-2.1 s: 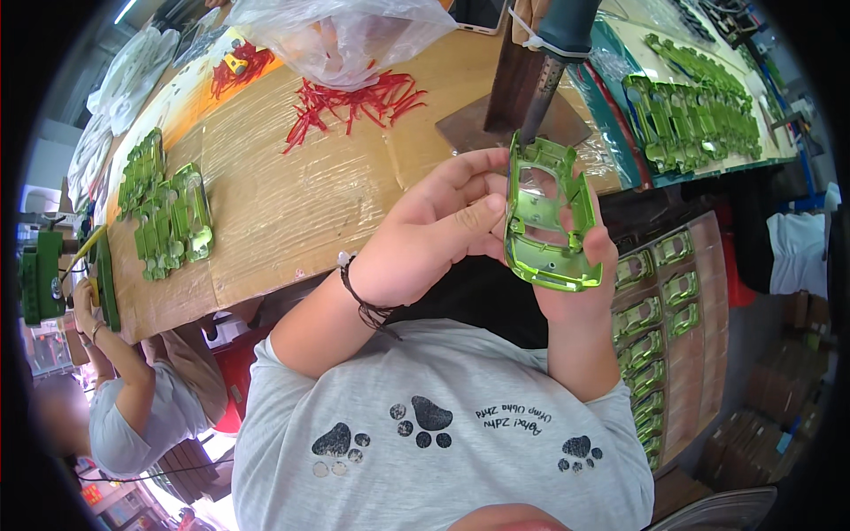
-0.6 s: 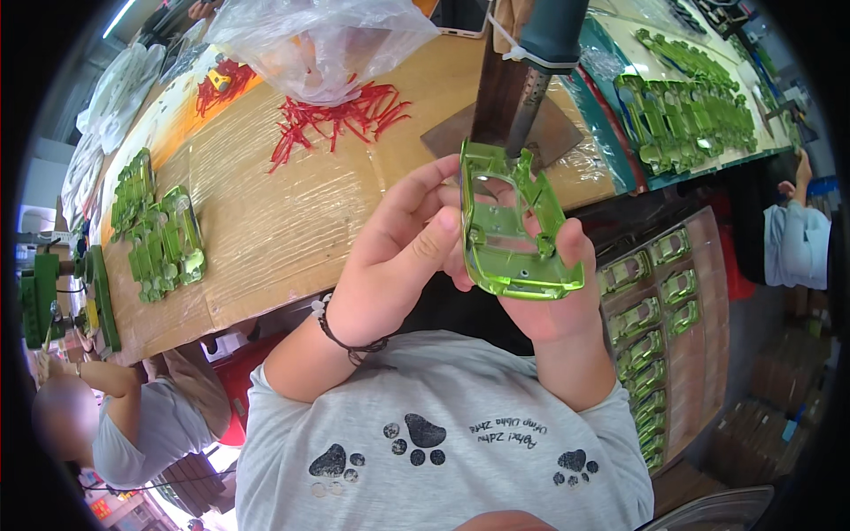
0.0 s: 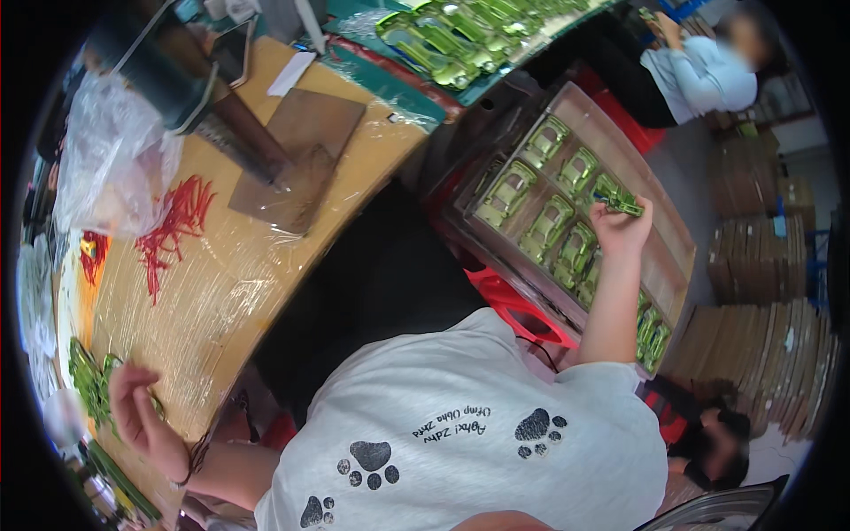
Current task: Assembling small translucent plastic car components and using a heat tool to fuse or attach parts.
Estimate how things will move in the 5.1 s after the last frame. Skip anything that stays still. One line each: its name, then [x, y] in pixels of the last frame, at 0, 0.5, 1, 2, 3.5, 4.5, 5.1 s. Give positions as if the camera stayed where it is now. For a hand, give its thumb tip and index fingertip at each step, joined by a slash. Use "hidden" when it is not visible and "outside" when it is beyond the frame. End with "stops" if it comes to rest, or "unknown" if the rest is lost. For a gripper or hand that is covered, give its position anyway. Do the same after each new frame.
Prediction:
green toy car shell: [618, 202] [617, 221] stops
green toy car shell: hidden hidden [136, 375] [157, 426] [234, 407] [258, 408] [240, 423]
green toy car shell: [124, 389] [124, 383] [148, 348] [151, 382] stops
thin red plastic strip: hidden hidden hidden hidden [224, 372] [261, 359] [251, 367]
left hand: [135, 396]/[127, 371] [132, 384]/[111, 384] [172, 374]/[135, 363] [222, 405]/[146, 384] [287, 384]/[225, 358] [306, 401]/[253, 365] [318, 410]/[252, 352]
right hand: [633, 196]/[619, 188] [645, 222]/[631, 217] [340, 321]/[323, 329] [211, 280]/[207, 257] [246, 360]/[211, 365] [255, 354]/[233, 355] [276, 370]/[259, 381]

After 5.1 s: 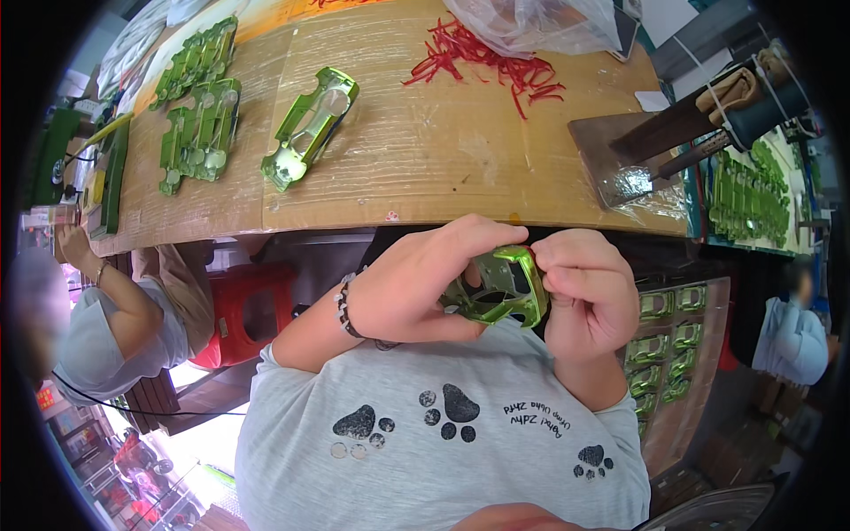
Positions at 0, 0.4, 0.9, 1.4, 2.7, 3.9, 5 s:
green toy car shell: [495, 285] [508, 273] [561, 279] [657, 237] [666, 232] [685, 413] [659, 411]
green toy car shell: [219, 129] [219, 129] [219, 129] [219, 129] [219, 129] hidden [283, 115]
green toy car shell: [195, 134] [195, 134] [195, 134] [195, 134] [195, 134] hidden [235, 110]
left hand: [477, 325]/[518, 235] [502, 318]/[534, 223] [556, 282]/[561, 226] [628, 203]/[630, 190] [625, 199]/[617, 163] [192, 137]/[190, 121] [278, 155]/[269, 127]
right hand: [544, 275]/[551, 273] [558, 286]/[551, 271] [546, 323]/[600, 229] [682, 267]/[649, 196] [689, 270]/[625, 175] [694, 425]/[693, 412] [467, 255]/[449, 224]

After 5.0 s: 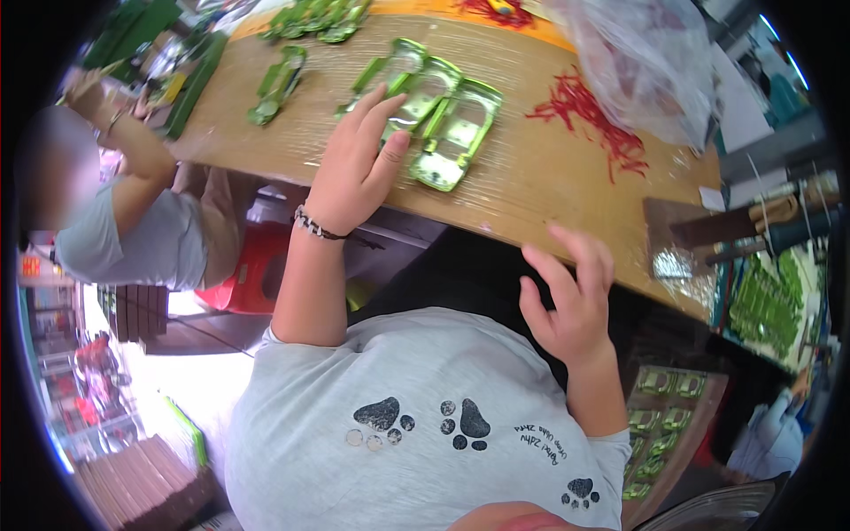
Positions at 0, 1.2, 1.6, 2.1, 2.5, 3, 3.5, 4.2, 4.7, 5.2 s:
green toy car shell: [457, 134] [524, 167] [494, 215] [482, 257] [509, 259] [521, 281] [527, 300] [539, 308] stops
green toy car shell: [422, 100] [451, 137] stops
green toy car shell: [384, 74] [412, 112] stops
green toy car shell: [276, 86] [389, 72] stops
thin red plastic strip: hidden hidden hidden [575, 194] [597, 225] [588, 227] [577, 252] [564, 290] [566, 302] [563, 293]
left hand: [403, 133]/[400, 104] [408, 111]/[383, 105] [475, 221]/[494, 180] [485, 317]/[500, 219] [491, 299]/[511, 212] [503, 311]/[531, 254] [508, 325]/[539, 275] [505, 329]/[544, 283] [506, 331]/[546, 284] [502, 328]/[537, 280]
right hand: [537, 283]/[538, 251] [487, 220]/[502, 217] [491, 291]/[510, 220] [572, 228]/[578, 205] [599, 244]/[602, 226] [598, 243]/[599, 237] [588, 269]/[595, 263] [575, 312]/[580, 293] stops

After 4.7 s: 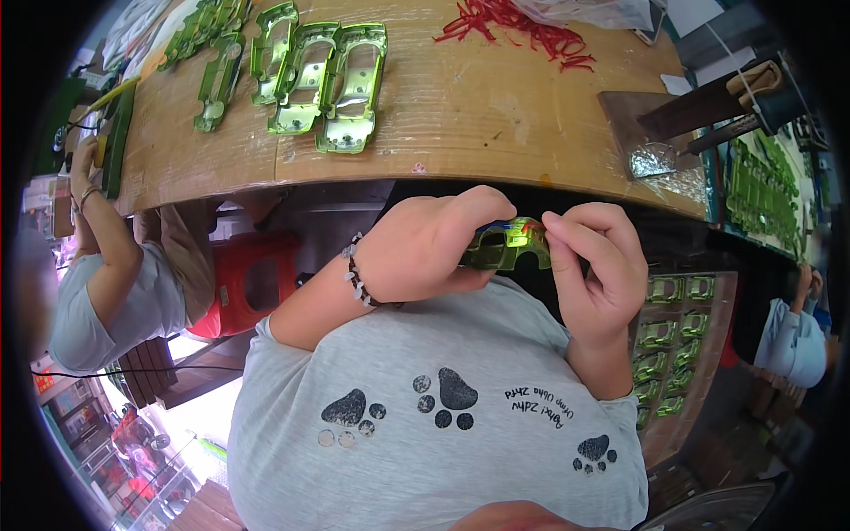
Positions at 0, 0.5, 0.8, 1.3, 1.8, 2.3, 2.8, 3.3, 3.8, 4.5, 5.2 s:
green toy car shell: [506, 244] [502, 243] [500, 241] [557, 241] [702, 218] [738, 197] [746, 193] [755, 183] [750, 178] [744, 174] [705, 378]
thin red plastic strip: [533, 228] [526, 218] [521, 213] hidden hidden hidden hidden hidden hidden hidden hidden
left hand: [478, 276]/[505, 213] [473, 274]/[495, 211] [475, 274]/[496, 214] [530, 301]/[543, 187] [622, 194]/[633, 186] [677, 169]/[660, 156] [666, 154]/[657, 154] [659, 153]/[644, 135] [654, 143]/[642, 126] [653, 146]/[639, 128] [389, 116]/[441, 90]
right hand: [551, 236]/[553, 218] [550, 241]/[545, 218] [543, 241]/[536, 221] [535, 303]/[585, 202] [665, 266]/[654, 197] [721, 256]/[673, 182] [733, 243]/[676, 178] [729, 231]/[659, 155] [731, 232]/[653, 152] [727, 229]/[652, 153] [700, 377]/[707, 399]

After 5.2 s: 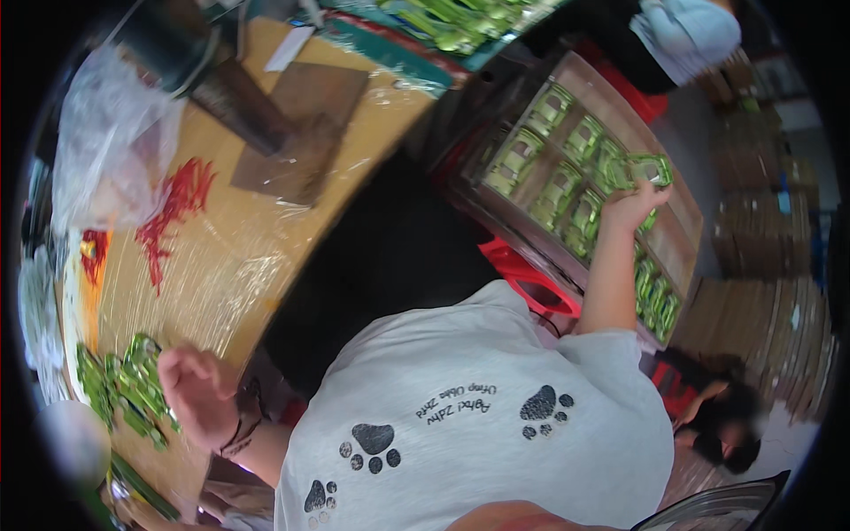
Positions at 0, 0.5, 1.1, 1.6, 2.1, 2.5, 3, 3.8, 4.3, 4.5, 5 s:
green toy car shell: [640, 173] [664, 232] [645, 248] stops
green toy car shell: [150, 372] [150, 372] [164, 353] [174, 350] [210, 369] [324, 347] [325, 345] [316, 333] [318, 326] [317, 323] [316, 345]
green toy car shell: hidden hidden [140, 378] [153, 380] [163, 389] stops
thin red plastic strip: hidden hidden hidden hidden [214, 266] [281, 332] [299, 337] [306, 317] [306, 305] [303, 305] [320, 312]
left hand: [179, 404]/[179, 347] [180, 406]/[167, 346] [189, 350]/[148, 350] [198, 354]/[167, 345] [245, 368]/[160, 413] [338, 366]/[264, 340] [327, 344]/[273, 340] [321, 340]/[260, 326] [321, 339]/[272, 315] [322, 342]/[274, 312] [350, 357]/[289, 308]
right hand: [636, 174]/[668, 178] [661, 242]/[671, 239] [474, 223]/[490, 201] [201, 262]/[189, 236] [231, 262]/[232, 256] [300, 329]/[271, 325] [328, 327]/[292, 340] [339, 313]/[307, 319] [336, 306]/[310, 308] [335, 304]/[308, 306] [336, 340]/[311, 317]

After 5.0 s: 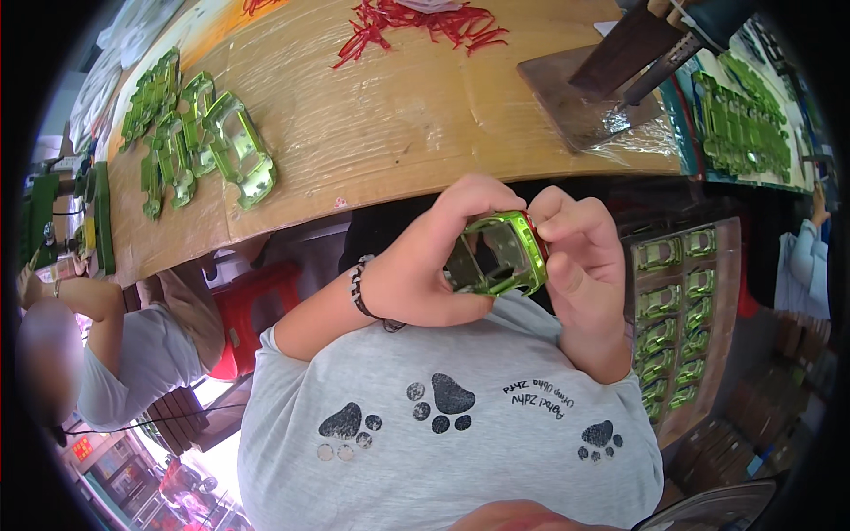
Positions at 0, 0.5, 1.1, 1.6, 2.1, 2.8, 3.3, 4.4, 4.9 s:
green toy car shell: [495, 255] [533, 241] [619, 179] [630, 195] [625, 182] [619, 186] [617, 173] [677, 377] [671, 404]
left hand: [484, 286]/[522, 207] [550, 284]/[547, 181] [602, 152]/[602, 115] [617, 153]/[609, 116] [602, 137]/[594, 113] [598, 142]/[573, 102] [581, 119]/[573, 98] [418, 501]/[436, 494] [518, 450]/[524, 418]
right hand: [542, 270]/[538, 233] [506, 298]/[589, 183] [691, 195]/[621, 125] [712, 201]/[631, 128] [700, 177]/[624, 127] [701, 184]/[607, 108] [700, 165]/[606, 105] [688, 394]/[689, 388] [682, 415]/[683, 423]

